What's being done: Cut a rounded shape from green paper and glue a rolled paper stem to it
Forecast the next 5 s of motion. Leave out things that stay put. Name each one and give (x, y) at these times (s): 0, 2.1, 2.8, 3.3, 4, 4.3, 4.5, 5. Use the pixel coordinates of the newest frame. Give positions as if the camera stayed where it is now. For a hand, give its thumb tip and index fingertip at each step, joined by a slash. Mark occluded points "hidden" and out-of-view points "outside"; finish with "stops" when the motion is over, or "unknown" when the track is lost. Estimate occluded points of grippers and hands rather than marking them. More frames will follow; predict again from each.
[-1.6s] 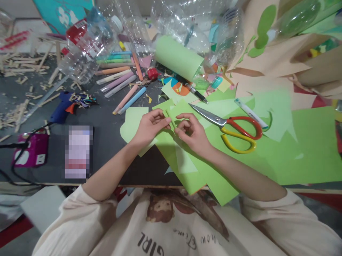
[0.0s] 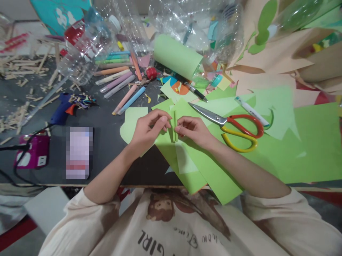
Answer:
rolled green paper stem: (174, 126) (190, 107) (188, 110) (188, 110) (185, 113) (182, 115) (181, 117) (180, 119)
blue hot glue gun: (66, 105) (143, 105) (150, 111) (150, 111) (149, 109) (145, 106) (144, 105) (142, 103)
left hand: (171, 117)/(171, 122) (142, 119)/(140, 107) (146, 122)/(142, 118) (145, 122)/(144, 117) (143, 120)/(143, 114) (143, 119)/(142, 109) (144, 117)/(141, 107) (141, 117)/(141, 105)
right hand: (169, 131)/(176, 130) (187, 107)/(190, 112) (186, 108)/(190, 114) (186, 108)/(190, 114) (181, 113)/(185, 117) (177, 119)/(184, 121) (176, 121)/(182, 124) (175, 123)/(182, 125)

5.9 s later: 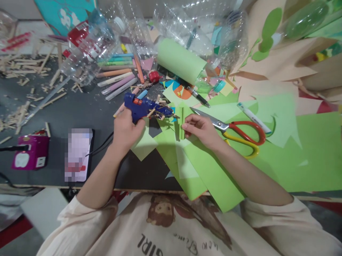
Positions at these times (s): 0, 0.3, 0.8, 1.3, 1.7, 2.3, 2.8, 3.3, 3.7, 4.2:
left hand: (139, 119)/(138, 103) (141, 120)/(141, 106) (141, 120)/(140, 107) (145, 119)/(141, 104) (142, 120)/(142, 112) (142, 120)/(141, 115) (141, 118)/(139, 100) (140, 120)/(140, 112) (141, 121)/(141, 117) (141, 121)/(141, 115)

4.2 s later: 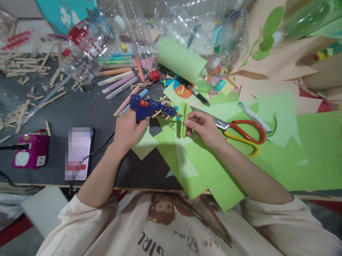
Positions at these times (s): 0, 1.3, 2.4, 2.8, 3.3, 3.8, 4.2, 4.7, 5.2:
rolled green paper stem: (185, 119) (185, 120) (186, 119) (186, 119) (186, 119) (187, 121) (181, 125) (177, 127) (180, 127)
blue hot glue gun: (148, 107) (148, 107) (78, 101) (80, 104) stops
left hand: (141, 120)/(141, 114) (142, 120)/(142, 114) (89, 113)/(69, 112) (90, 114)/(80, 110) (50, 98)/(47, 96) (125, 115)/(124, 111) (193, 123)/(178, 122) (189, 125)/(176, 125) (182, 130)/(179, 132)
right hand: (180, 124)/(186, 125) (180, 123)/(186, 124) (180, 122)/(187, 123) (181, 123)/(187, 123) (182, 121)/(187, 123) (183, 122)/(188, 125) (179, 127)/(183, 128) (176, 131)/(181, 128) (180, 128)/(183, 125)

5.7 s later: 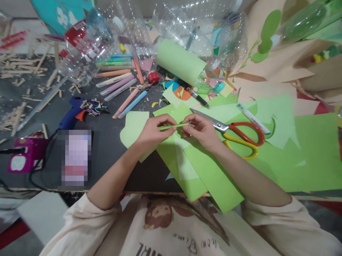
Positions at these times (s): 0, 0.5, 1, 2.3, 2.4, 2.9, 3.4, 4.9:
blue hot glue gun: (79, 109) (79, 109) (79, 109) (79, 109) (79, 109) (79, 109) (79, 109) (53, 93)
left hand: (177, 129)/(176, 129) (176, 128)/(178, 128) (175, 128)/(177, 128) (175, 128)/(176, 130) (175, 128)/(176, 130) (175, 128)/(175, 129) (176, 125)/(176, 127) (78, 104)/(68, 107)
right hand: (181, 127)/(183, 125) (180, 127)/(180, 126) (180, 127)/(183, 126) (180, 127)/(184, 127) (180, 127)/(184, 127) (180, 127)/(180, 126) (181, 126)/(186, 127) (179, 130)/(178, 137)

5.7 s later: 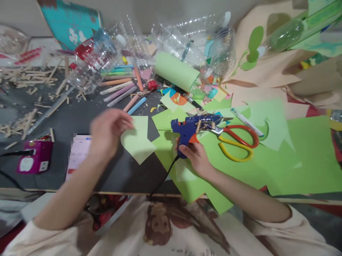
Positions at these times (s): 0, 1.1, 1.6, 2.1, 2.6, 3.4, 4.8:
rolled green paper stem: (168, 129) (168, 129) (168, 129) (168, 129) hidden hidden (177, 125)
blue hot glue gun: (189, 128) (195, 126) (189, 129) (187, 130) (188, 131) (175, 132) (139, 123)
long translucent glue stick: (50, 111) (68, 107) (124, 128) (118, 126) (124, 127) (109, 149) (83, 129)
left hand: (119, 108)/(122, 114) (115, 113)/(123, 106) (146, 127)/(157, 123) (144, 125)/(157, 122) (156, 128)/(162, 125) (185, 142)/(184, 140) (152, 135)/(151, 137)
right hand: (177, 144)/(175, 146) (185, 140)/(179, 139) (183, 144)/(174, 143) (180, 145)/(174, 144) (178, 147)/(173, 144) (165, 156)/(161, 155) (187, 122)/(187, 122)

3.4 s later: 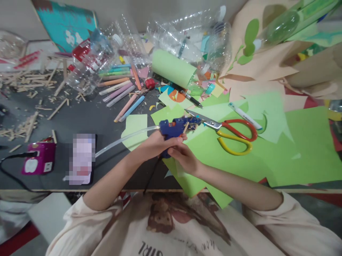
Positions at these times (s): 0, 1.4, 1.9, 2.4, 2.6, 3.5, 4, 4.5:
blue hot glue gun: (174, 128) (138, 121) (143, 126) stops
long translucent glue stick: (110, 146) (83, 128) (79, 129) (82, 126) (85, 126) (82, 127) (79, 128) (73, 130)
left hand: (184, 138)/(183, 136) (152, 132)/(150, 134) (152, 135)/(147, 138) (152, 136)/(147, 139) (152, 135)/(148, 139) (150, 136)/(145, 138) (148, 135)/(143, 137) (147, 134)/(143, 135)
right hand: (165, 151)/(161, 152) (185, 118)/(185, 119) (186, 118)/(186, 119) (184, 119)/(184, 122) (183, 120)/(184, 122) (183, 120)/(183, 123) (186, 118)/(186, 121) (189, 116)/(188, 118)

